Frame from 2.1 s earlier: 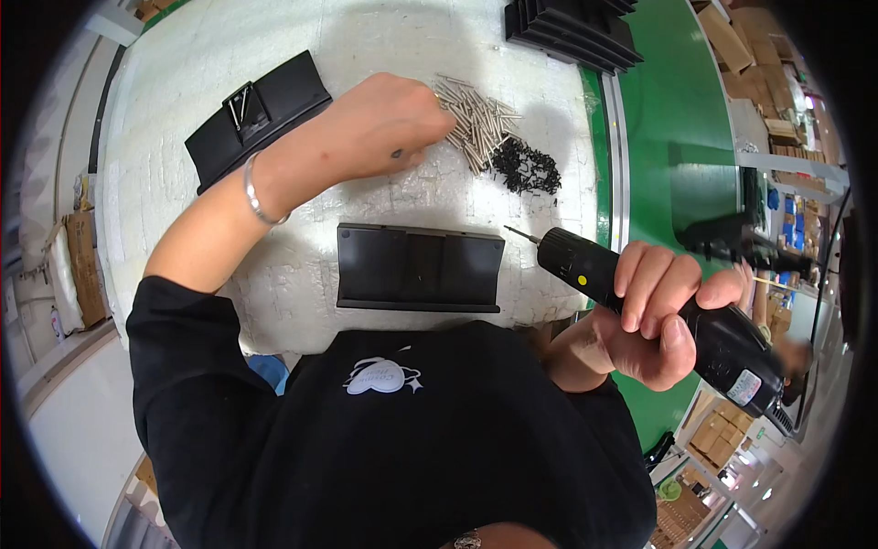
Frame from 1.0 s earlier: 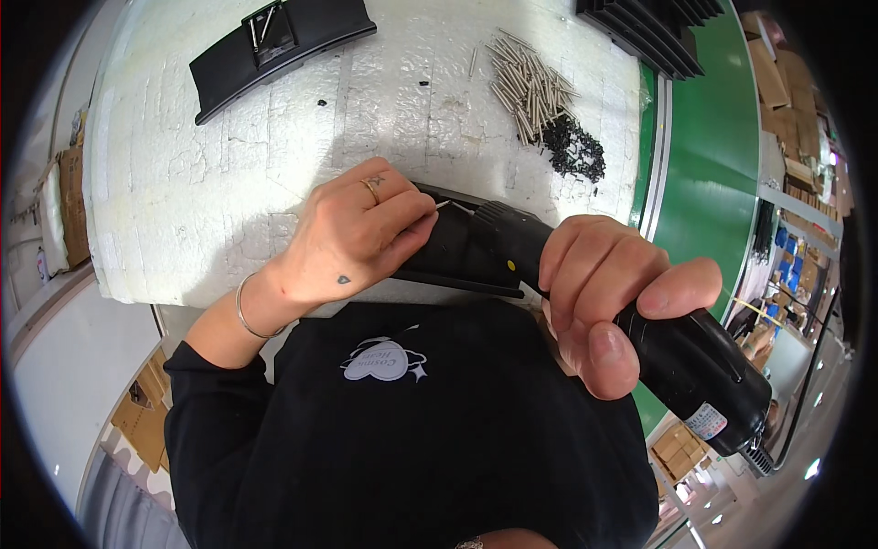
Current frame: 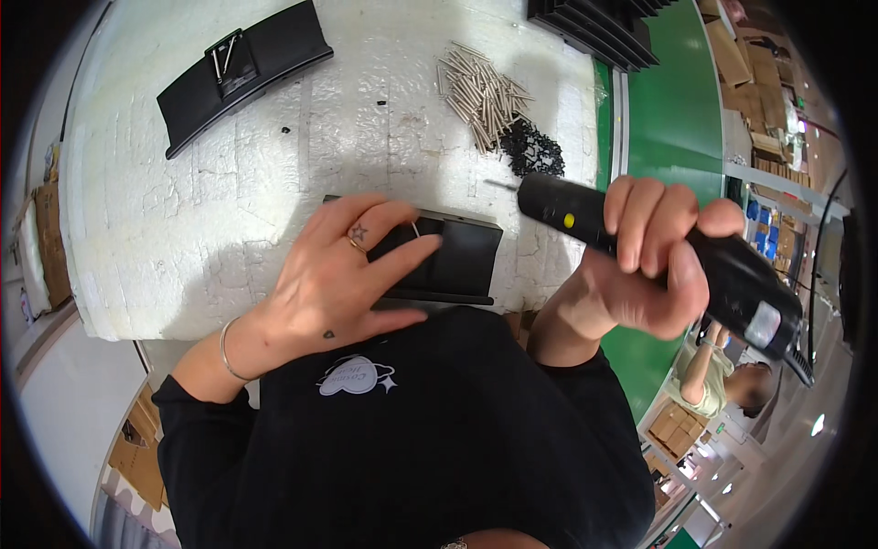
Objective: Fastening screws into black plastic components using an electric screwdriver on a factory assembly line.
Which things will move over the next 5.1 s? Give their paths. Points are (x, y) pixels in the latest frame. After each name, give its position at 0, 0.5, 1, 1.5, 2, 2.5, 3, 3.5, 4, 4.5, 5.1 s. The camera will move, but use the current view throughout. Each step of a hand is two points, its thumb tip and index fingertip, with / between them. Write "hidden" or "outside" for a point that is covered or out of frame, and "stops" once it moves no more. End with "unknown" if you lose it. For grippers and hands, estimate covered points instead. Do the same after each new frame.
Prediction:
black electric screwdriver: (658, 254) (649, 204) (658, 206) (687, 279) (673, 282) (681, 287) (689, 328) (613, 352) (604, 338) (590, 354) (687, 298)
curved black plastic panel: (418, 255) (418, 255) (418, 255) (418, 255) (418, 255) (418, 255) (418, 255) (418, 255) (418, 255) (418, 255) (433, 267)
small silver spring: (416, 231) (416, 231) (416, 231) (416, 231) (416, 231) (416, 231) (416, 231) (416, 231) (416, 231) (419, 239) (423, 248)
small silver spring: hidden hidden hidden hidden hidden hidden (413, 197) (426, 241) (428, 240) (431, 246) (428, 249)
left hand: (401, 292)/(423, 245) (419, 277)/(452, 215) (468, 196)/(475, 174) (497, 187)/(502, 172) (462, 132)/(480, 118) (383, 93)/(399, 86) (385, 202)/(399, 186) (399, 255)/(410, 244) (403, 252)/(410, 243) (408, 260)/(414, 256) (405, 296)/(424, 265)
right hand: (675, 251)/(714, 207) (642, 179)/(672, 154) (641, 179)/(667, 151) (699, 298)/(731, 264) (662, 296)/(703, 261) (632, 271)/(670, 242) (636, 338)/(688, 304) (575, 399)/(640, 361) (570, 385)/(629, 349) (514, 378)/(583, 352) (697, 305)/(731, 279)

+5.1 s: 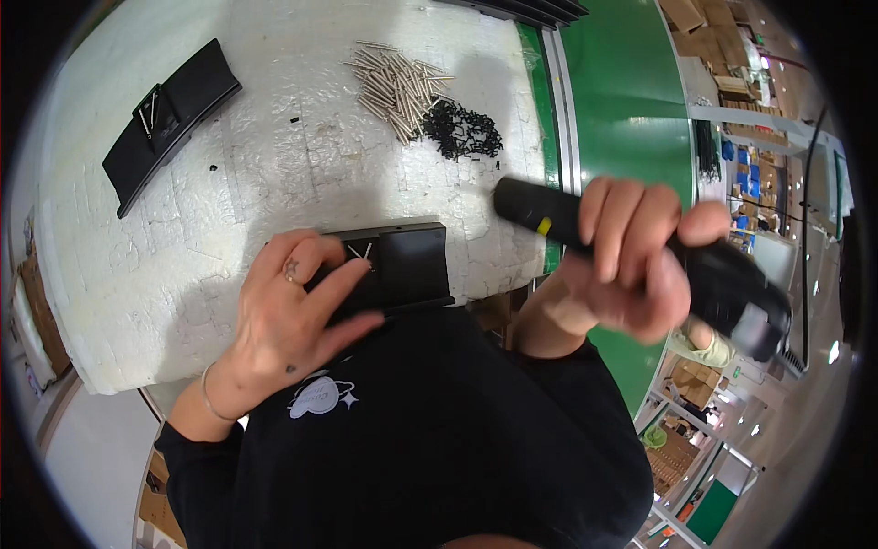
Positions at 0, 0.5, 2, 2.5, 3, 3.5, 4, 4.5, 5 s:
black electric screwdriver: (645, 254) (643, 202) (662, 263) (631, 274) (589, 288) (530, 278) (495, 257) (455, 267) (648, 205)
curved black plastic panel: (373, 269) (372, 259) (355, 240) (355, 240) (355, 240) (355, 240) (355, 240) (355, 240) (371, 260)
small silver spring: hidden hidden hidden hidden (326, 197) (333, 203) (335, 202) (340, 206) (352, 234)
left hand: (356, 302)/(363, 268) (332, 287)/(348, 237) (467, 166)/(480, 151) (361, 43)/(360, 38) (325, 212)/(329, 196) (327, 223)/(331, 207) (335, 229)/(336, 212) (351, 237)/(343, 232) (350, 302)/(383, 226)
right hand: (658, 260)/(697, 222) (626, 170)/(647, 149) (685, 291)/(720, 255) unknown

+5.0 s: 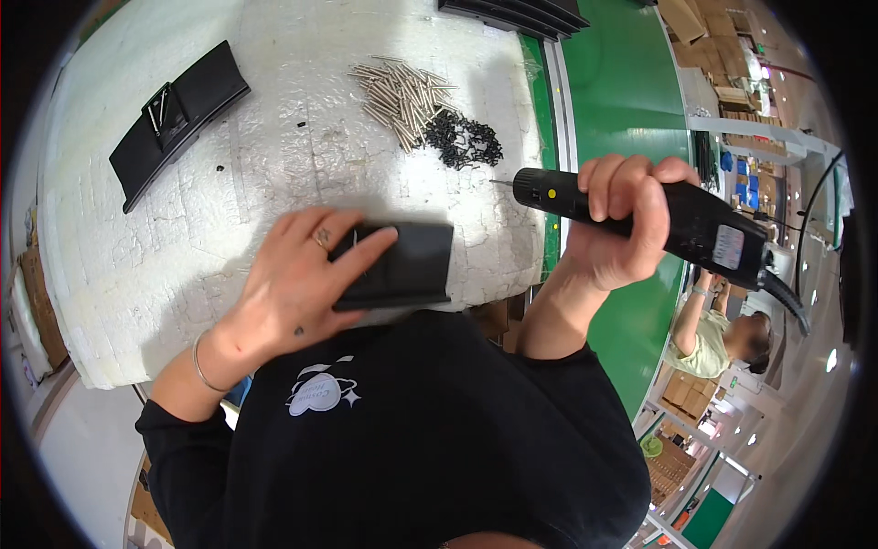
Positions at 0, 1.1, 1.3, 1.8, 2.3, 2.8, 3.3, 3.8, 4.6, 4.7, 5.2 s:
black electric screwdriver: (645, 215) (657, 286) (645, 263) (640, 276) (565, 330) (564, 333) (540, 335) (524, 345) (651, 256) (641, 254) (639, 241)
curved black plastic panel: (373, 265) (382, 281) (382, 281) (382, 281) (382, 281) (382, 281) (382, 281) (382, 281) (183, 131) (117, 92) (181, 88)
small silver spring: (355, 239) (372, 271) (372, 271) (372, 271) hidden hidden hidden hidden (185, 208) hidden hidden
small silver spring: hidden hidden hidden hidden (384, 255) (395, 251) (393, 251) (395, 257) (215, 164) hidden hidden
left hand: (350, 306)/(386, 232) (470, 215)/(472, 199) (430, 97)/(433, 83) (384, 58)/(385, 48) (370, 271)/(373, 260) (380, 266)/(385, 255) (380, 267)/(382, 258) (389, 274)/(376, 275) (211, 201)/(233, 112) (155, 124)/(149, 50) (213, 160)/(197, 64)
right hand: (652, 188)/(668, 161) (667, 314)/(704, 284) (647, 271)/(679, 234) (651, 283)/(686, 246) (548, 380)/(606, 338) (531, 371)/(593, 333) (487, 362)/(551, 332) (448, 355)/(508, 327) (677, 257)/(695, 227) (658, 250)/(675, 221) (644, 232)/(662, 203)

